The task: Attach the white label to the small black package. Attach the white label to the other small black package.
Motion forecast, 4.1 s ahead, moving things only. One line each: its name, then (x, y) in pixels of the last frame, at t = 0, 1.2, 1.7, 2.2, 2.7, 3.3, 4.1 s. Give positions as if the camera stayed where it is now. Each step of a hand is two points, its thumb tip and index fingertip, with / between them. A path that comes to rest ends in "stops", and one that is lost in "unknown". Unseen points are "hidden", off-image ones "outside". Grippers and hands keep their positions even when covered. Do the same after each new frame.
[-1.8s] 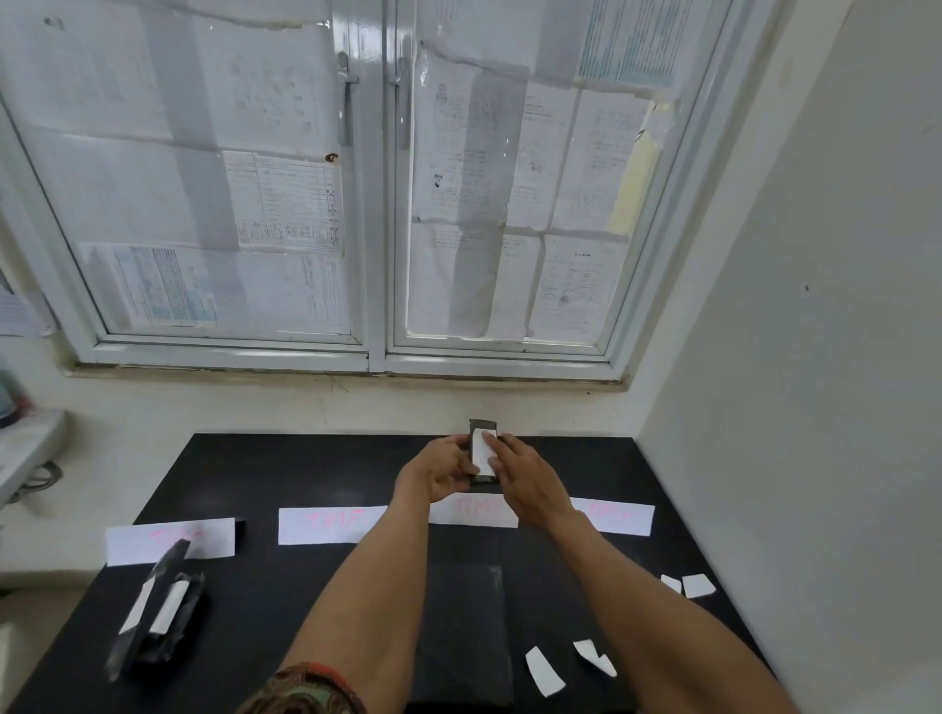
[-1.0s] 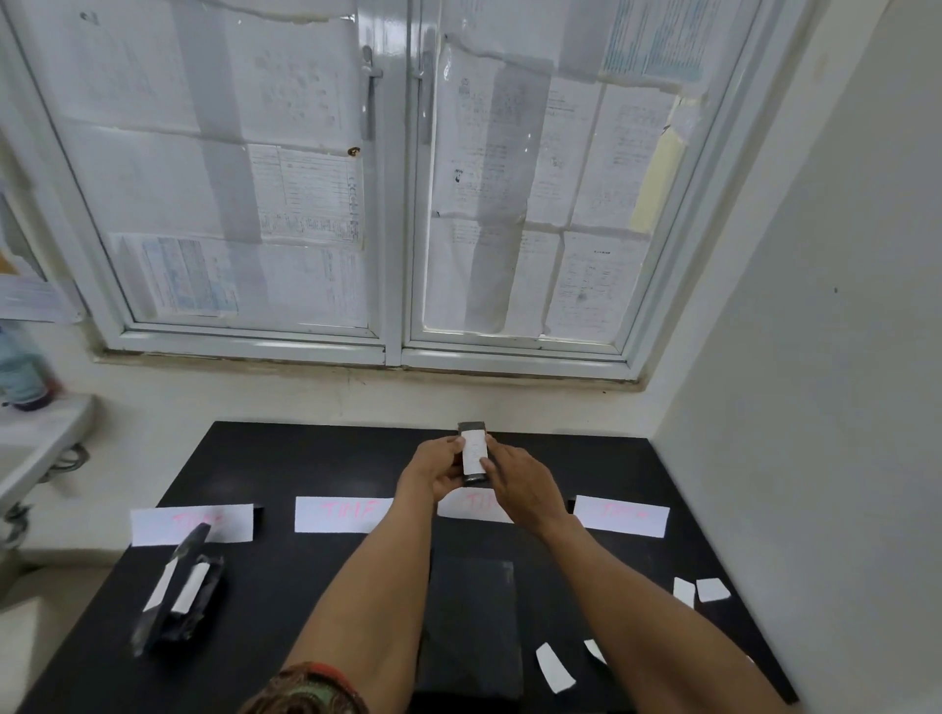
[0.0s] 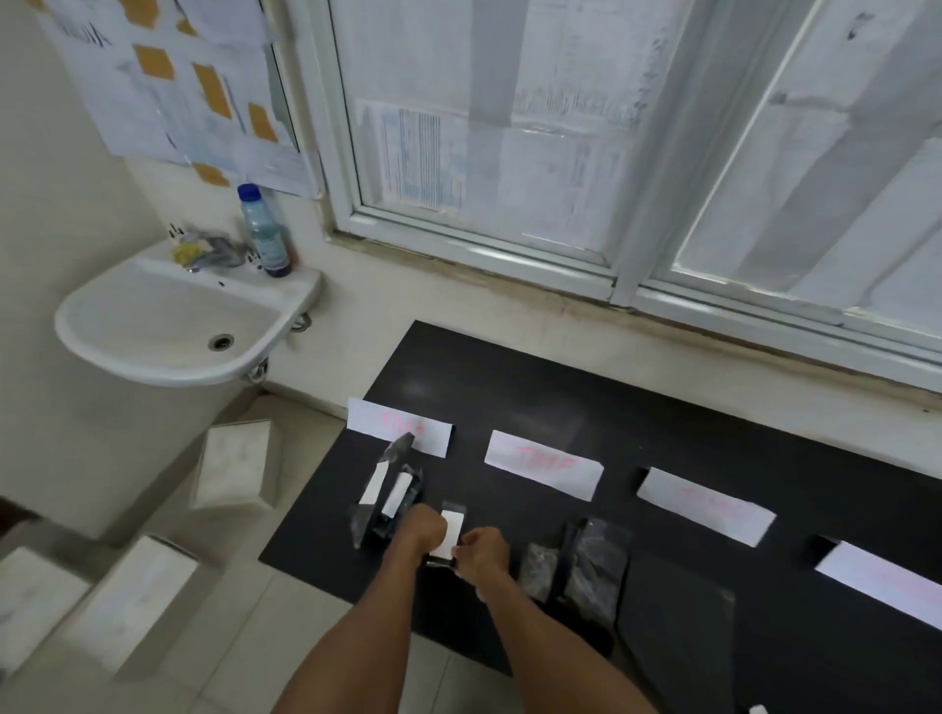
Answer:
small thick black package: (537, 571) (539, 559) (594, 530) (837, 662) (871, 688) (914, 604) (848, 499)
white label: outside outside outside outside outside outside (913, 489)
left hand: (431, 519)/(433, 523) (523, 555)/(534, 565) (586, 532)/(584, 528) (853, 674)/(827, 657) (885, 698)/(873, 681) (929, 601)/(919, 571) (866, 475)/(875, 456)
right hand: (450, 561)/(451, 557) (544, 562)/(548, 562) (614, 539)/(609, 533) (926, 706)/(906, 684) outside outside (916, 527)/(879, 531)

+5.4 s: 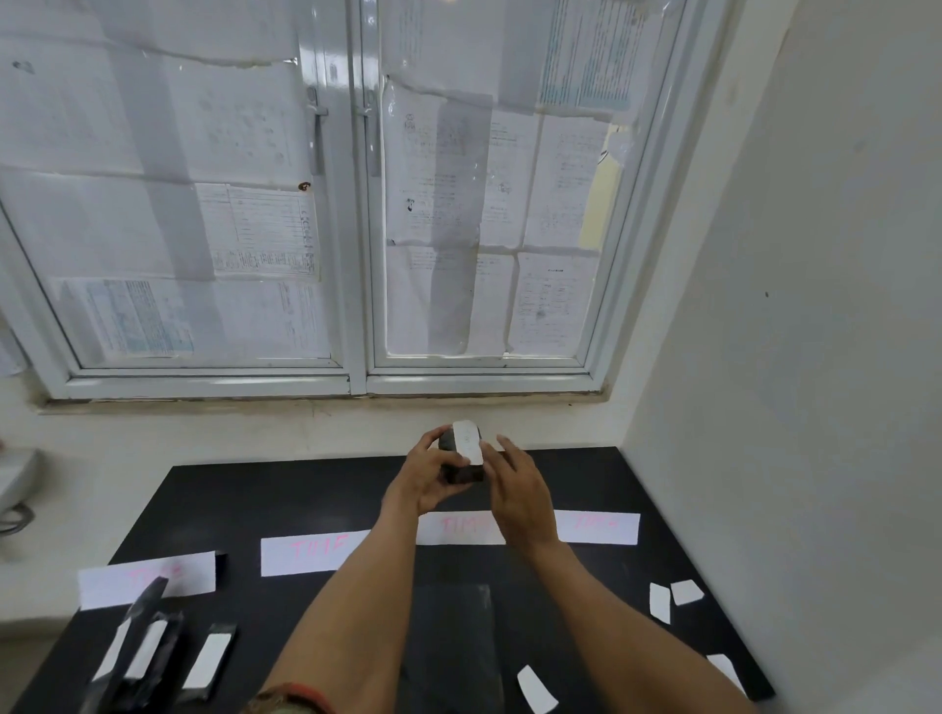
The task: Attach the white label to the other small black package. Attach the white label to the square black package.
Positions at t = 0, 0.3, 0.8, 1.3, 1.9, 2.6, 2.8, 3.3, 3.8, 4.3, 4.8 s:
small thick black package: (461, 453) (464, 464) (449, 479) (313, 550) (209, 656) (199, 656) stops
shiny crinkled black package: (376, 624) (376, 624) (376, 624) (376, 624) (376, 624) (376, 624) (372, 613) (374, 613) (389, 589) (521, 524) (641, 524)
white label: (467, 442) (473, 455) (450, 475) (309, 539) (202, 641) (190, 648) stops
left hand: (468, 468)/(462, 430) (469, 484)/(473, 441) (450, 451)/(452, 457) (316, 518)/(320, 533) (186, 648)/(185, 646) (274, 590)/(274, 587) (338, 599)/(351, 600) (349, 617)/(362, 612) (370, 578)/(376, 579) (514, 532)/(514, 512) (646, 532)/(643, 517)
right hand: (488, 465)/(483, 444) (474, 476)/(483, 437) (446, 494)/(460, 443) (308, 558)/(325, 549) (195, 678)/(204, 656) (322, 592)/(331, 574) (363, 605)/(394, 584) (365, 619)/(381, 609) (394, 586)/(405, 574) (541, 540)/(537, 526) (696, 625)/(686, 626)

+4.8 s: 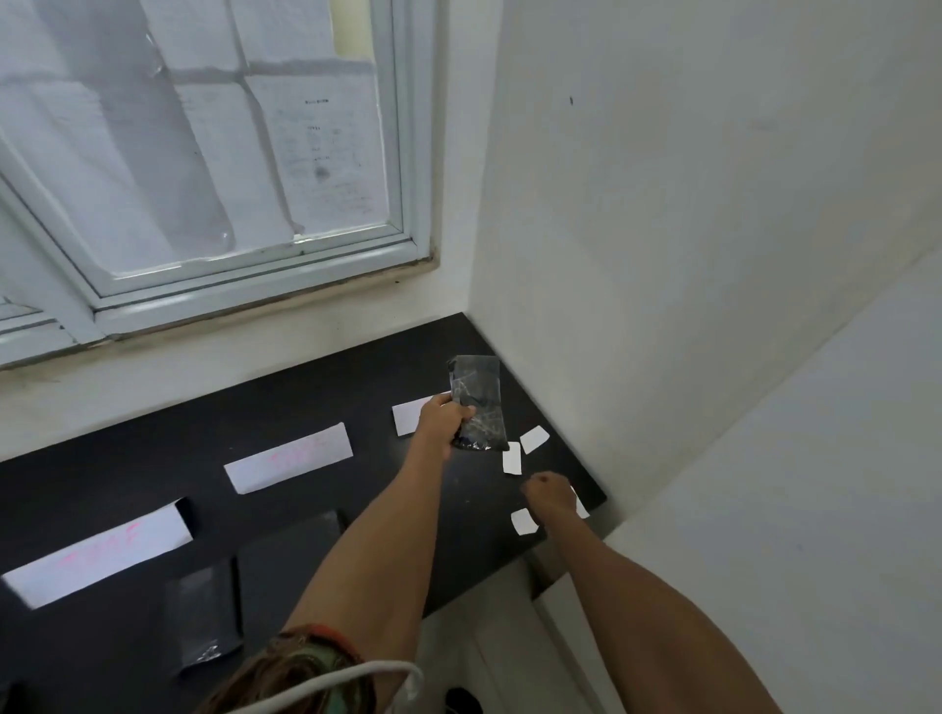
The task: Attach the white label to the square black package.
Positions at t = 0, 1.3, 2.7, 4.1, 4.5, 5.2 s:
shiny crinkled black package: (477, 402) (435, 391) (265, 391) (279, 403) (279, 412) (207, 440)
white label: (524, 521) (475, 376) (267, 390) (281, 401) (276, 410) (206, 437)
left hand: (473, 418)/(471, 401) (431, 403)/(430, 390) (244, 413)/(261, 391) (263, 443)/(271, 390) (269, 389)/(279, 404) (181, 484)/(198, 420)
right hand: (532, 487)/(523, 491) (481, 382)/(490, 381) (275, 383)/(269, 409) (264, 383)/(325, 366) (270, 374)/(297, 374) (222, 473)/(205, 417)

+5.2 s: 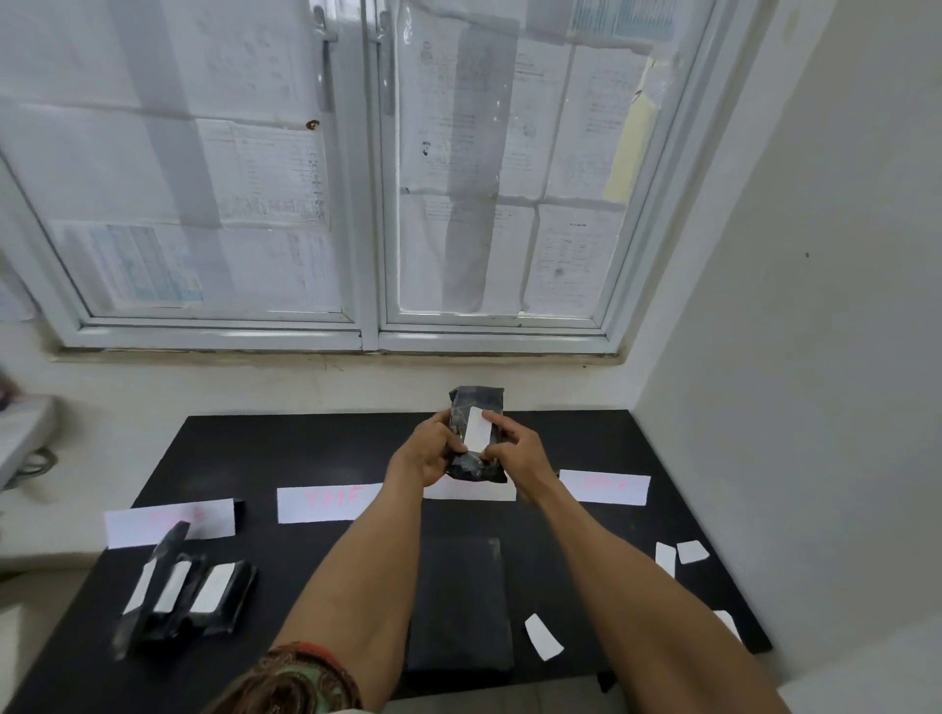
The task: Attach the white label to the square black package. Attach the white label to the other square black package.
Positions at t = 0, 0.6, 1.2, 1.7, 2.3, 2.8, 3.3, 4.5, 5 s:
shiny crinkled black package: (475, 433) (317, 481) (214, 581) (207, 577) stops
square black package: (386, 578) (386, 578) (386, 578) (386, 578) (387, 578) (376, 581) (384, 576) (662, 547) (673, 542)
white label: (477, 430) (318, 479) (210, 573) (206, 575) stops
left hand: (459, 455)/(476, 416) (288, 505)/(306, 487) (184, 570)/(185, 577) (234, 536)/(242, 535) (379, 561)/(383, 561) (349, 563)/(361, 561) (364, 553)/(368, 552) (665, 537)/(659, 533) (681, 532)/(677, 524)
right hand: (485, 457)/(482, 415) (326, 502)/(337, 462) (200, 593)/(196, 591) (251, 556)/(255, 551) (385, 563)/(389, 564) (369, 570)/(366, 571) (382, 554)/(385, 561) (717, 588)/(719, 592) (741, 622)/(754, 643)

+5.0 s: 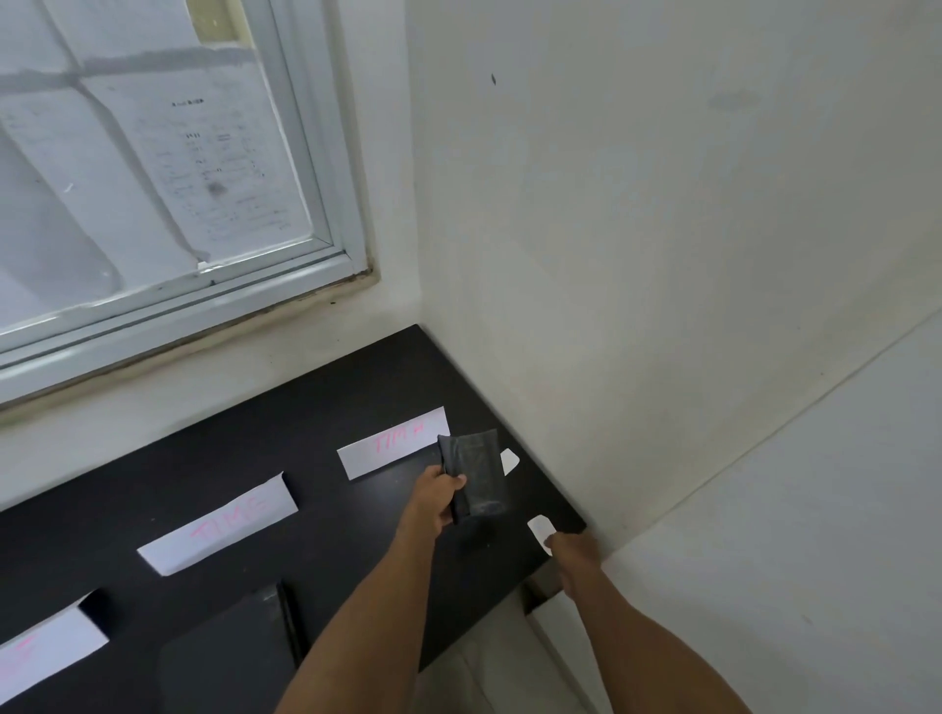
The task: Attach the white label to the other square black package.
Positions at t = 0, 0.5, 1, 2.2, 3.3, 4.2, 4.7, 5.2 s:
square black package: (475, 474) (464, 475) (348, 459) (167, 519) (183, 535) outside outside outside
long white label: (543, 533) (548, 520) (360, 438) (160, 526) (177, 540) outside outside outside
left hand: (464, 484)/(461, 473) (454, 486)/(450, 477) (347, 483)/(343, 462) (151, 556)/(152, 508) (172, 604)/(178, 538) outside outside outside
right hand: (545, 541)/(563, 547) (568, 527)/(569, 538) (381, 451)/(397, 443) (190, 535)/(259, 501) (146, 530)/(219, 503) outside outside outside

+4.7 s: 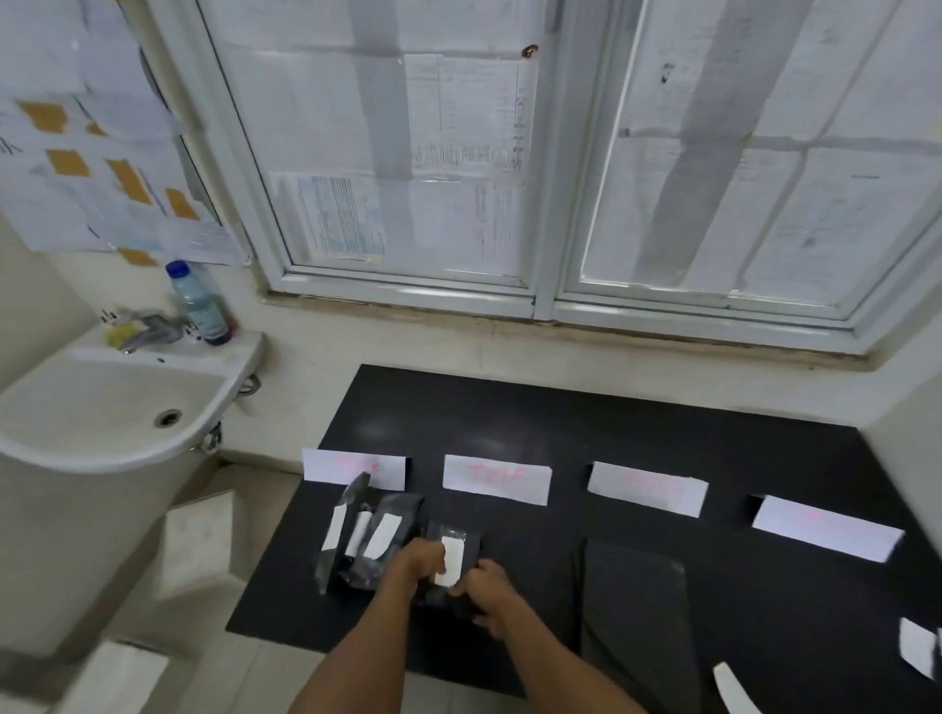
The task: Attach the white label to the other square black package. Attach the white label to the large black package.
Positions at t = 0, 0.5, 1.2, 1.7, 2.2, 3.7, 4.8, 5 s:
square black package: (450, 564) (449, 572) (465, 579) stops
large black package: (637, 621) (637, 621) (635, 621) (646, 605) (697, 575) (769, 554) (797, 541) (796, 533)
curved white label: (734, 689) (734, 689) (734, 689) (734, 689) (734, 689) (818, 526) (823, 540) (814, 525)
left hand: (441, 564)/(441, 566) (448, 567)/(448, 566) (634, 610)/(625, 611) (644, 592)/(632, 590) (683, 557)/(679, 554) (763, 541)/(765, 542) (782, 533)/(787, 531) (773, 522)/(774, 519)
right hand: (456, 598)/(457, 571) (452, 590)/(460, 567) (676, 626)/(689, 610) (690, 627)/(688, 618) (793, 688)/(789, 681) (867, 554)/(881, 558) (858, 558)/(884, 574) (833, 552)/(919, 571)

